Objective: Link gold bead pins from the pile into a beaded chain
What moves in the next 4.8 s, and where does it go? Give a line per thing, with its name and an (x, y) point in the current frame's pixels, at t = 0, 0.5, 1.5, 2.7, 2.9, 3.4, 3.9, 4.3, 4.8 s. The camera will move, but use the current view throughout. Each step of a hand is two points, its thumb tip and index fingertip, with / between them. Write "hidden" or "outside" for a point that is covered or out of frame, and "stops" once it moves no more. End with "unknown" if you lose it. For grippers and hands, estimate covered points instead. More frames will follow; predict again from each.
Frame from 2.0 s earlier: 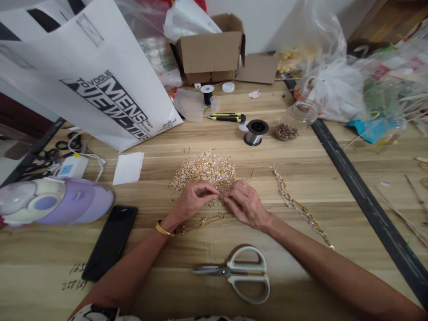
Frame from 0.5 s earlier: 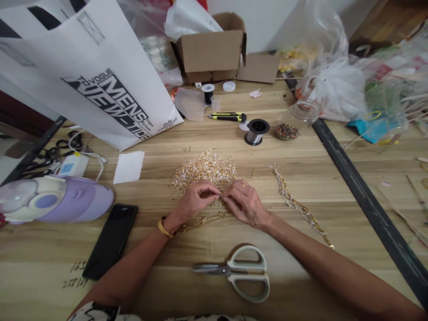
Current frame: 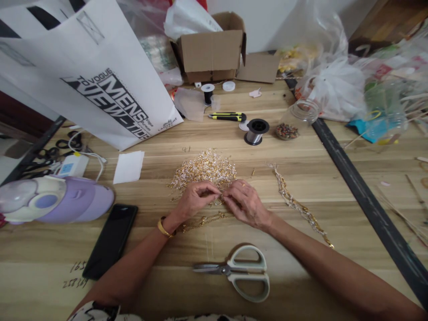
thin gold bead pin: (221, 195) (221, 194) (221, 195) (221, 195) (221, 194) (219, 195) (219, 195) (215, 203) (218, 199)
right hand: (226, 199)/(223, 200) (226, 199)/(224, 200) (225, 199)/(223, 199) (224, 199)/(221, 199) (225, 198)/(223, 199) (223, 204)/(223, 196) (222, 201)/(221, 199) (218, 221)/(215, 216) (220, 213)/(216, 208)

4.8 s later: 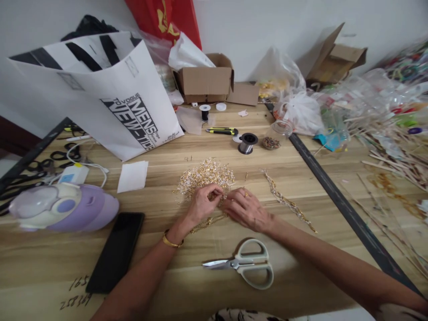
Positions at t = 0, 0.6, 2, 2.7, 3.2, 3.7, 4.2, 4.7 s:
left hand: (221, 196)/(223, 197) (221, 200)/(228, 196) (222, 199)/(227, 196) (203, 184)/(206, 183) (176, 190)/(177, 193) (177, 191)/(177, 194) (180, 193)/(181, 197) (180, 201)/(181, 204)
right hand: (227, 210)/(223, 207) (228, 202)/(224, 202) (229, 202)/(224, 200) stops

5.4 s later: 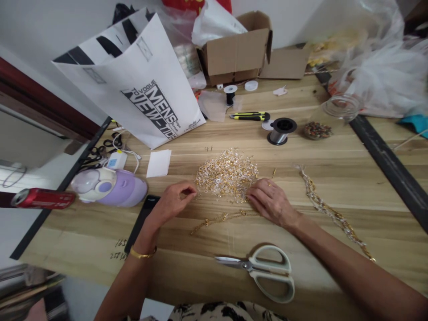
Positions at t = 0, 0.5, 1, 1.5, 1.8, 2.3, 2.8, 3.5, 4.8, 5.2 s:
thin gold bead pin: (247, 194) (246, 194) (246, 194) (246, 194) (247, 194) (247, 194) (248, 192) (251, 191) (257, 180) (258, 180)
left hand: (195, 193)/(195, 197) (209, 193)/(209, 196) (205, 189)/(208, 192) (206, 188)/(210, 191) (209, 189)/(210, 193) (209, 189)/(209, 194) (210, 186)/(211, 188) (249, 191)/(246, 190) (252, 200)/(252, 202) (248, 195)/(251, 199)
right hand: (250, 197)/(246, 197) (249, 197)/(246, 196) (249, 197)/(246, 196) (249, 197)/(245, 197) (250, 197)/(245, 197) (249, 197)/(246, 197) (252, 195)/(248, 194) (254, 195)/(252, 193) (261, 184)/(259, 185) (261, 183)/(260, 185)

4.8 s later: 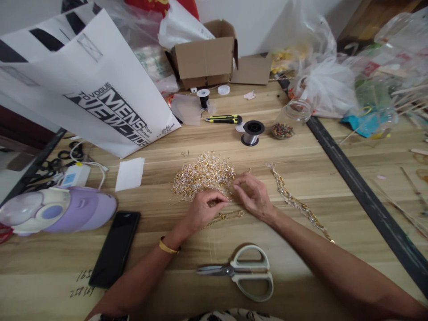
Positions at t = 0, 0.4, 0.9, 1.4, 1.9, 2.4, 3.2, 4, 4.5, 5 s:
thin gold bead pin: (231, 184) (232, 184) (232, 184) (231, 184) (231, 185) (229, 186) (226, 191) stops
left hand: (228, 204)/(229, 206) (225, 199)/(228, 203) (226, 201)/(229, 204) (230, 204)/(234, 208) (226, 199)/(226, 204) (227, 202)/(224, 205) (220, 195)/(223, 194) stops
right hand: (235, 188)/(234, 189) (235, 186)/(235, 188) (235, 186)/(234, 188) (234, 186)/(234, 188) (234, 187)/(233, 190) (233, 188)/(232, 189) (231, 192)/(230, 194) (229, 198)/(226, 197) stops

